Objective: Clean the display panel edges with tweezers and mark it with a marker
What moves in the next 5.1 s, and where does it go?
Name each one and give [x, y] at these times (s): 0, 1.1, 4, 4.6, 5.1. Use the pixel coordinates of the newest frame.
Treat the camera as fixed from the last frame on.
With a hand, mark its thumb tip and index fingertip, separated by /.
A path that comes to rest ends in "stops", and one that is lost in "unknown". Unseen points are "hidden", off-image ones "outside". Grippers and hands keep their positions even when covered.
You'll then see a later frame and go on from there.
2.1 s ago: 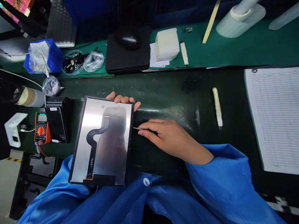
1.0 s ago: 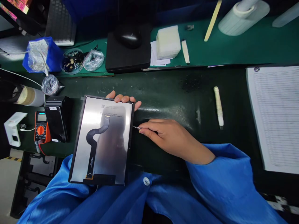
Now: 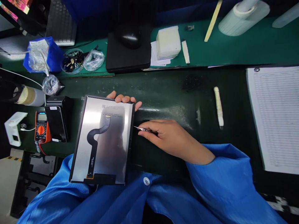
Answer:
display panel with flex cable: [103, 140] [103, 140] [108, 176] [101, 186] [95, 197]
metal tweezers: [148, 131] [147, 131] [160, 126] [158, 135] [156, 143]
cream-handled scraper blade: [219, 108] [219, 108] [219, 108] [219, 105] [188, 126]
left hand: [116, 93]/[117, 103] [115, 93]/[116, 103] [139, 118]/[153, 123] unknown
right hand: [140, 132]/[136, 132] [139, 132]/[135, 131] [206, 131]/[178, 122] [225, 116]/[238, 121] [181, 137]/[175, 133]

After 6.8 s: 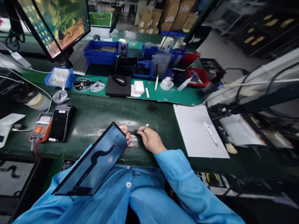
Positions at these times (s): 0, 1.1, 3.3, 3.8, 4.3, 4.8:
display panel with flex cable: [95, 163] [91, 161] hidden [83, 166] [117, 109] hidden
metal tweezers: [132, 133] [128, 130] hidden [142, 128] hidden hidden
cream-handled scraper blade: [143, 129] [144, 128] [165, 124] [172, 126] [172, 126] hidden
left hand: [126, 134]/[124, 133] [121, 126]/[120, 129] unknown
right hand: [139, 132]/[137, 135] [141, 129]/[139, 132] [156, 125]/[158, 120] [151, 130]/[147, 132] [139, 138]/[131, 120] unknown

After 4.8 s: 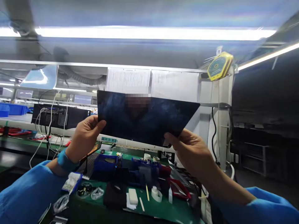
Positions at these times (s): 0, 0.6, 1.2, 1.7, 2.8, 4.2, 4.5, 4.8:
display panel with flex cable: [145, 118] [152, 89] [158, 82] [146, 84] [141, 104] [134, 89] [131, 89] [129, 90]
left hand: [110, 122]/[106, 125] [97, 100]/[94, 106] [101, 94]/[97, 102] [99, 94]/[88, 83] [133, 90]/[122, 87] unknown
right hand: [162, 134]/[165, 137] [178, 108]/[179, 115] [188, 105]/[191, 117] [189, 99]/[189, 108] [161, 123]/[155, 124] [191, 100]/[190, 106] [187, 98]/[187, 103] [185, 98]/[183, 101]

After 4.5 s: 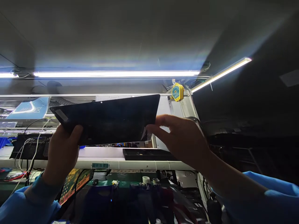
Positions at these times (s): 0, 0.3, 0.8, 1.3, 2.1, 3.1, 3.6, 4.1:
display panel with flex cable: [110, 120] [109, 120] [116, 127] [131, 142] [138, 220] outside outside outside
right hand: [146, 125]/[148, 128] [145, 124]/[145, 126] [146, 128]/[151, 124] [146, 140]/[145, 137] [154, 203]/[154, 201] outside outside outside

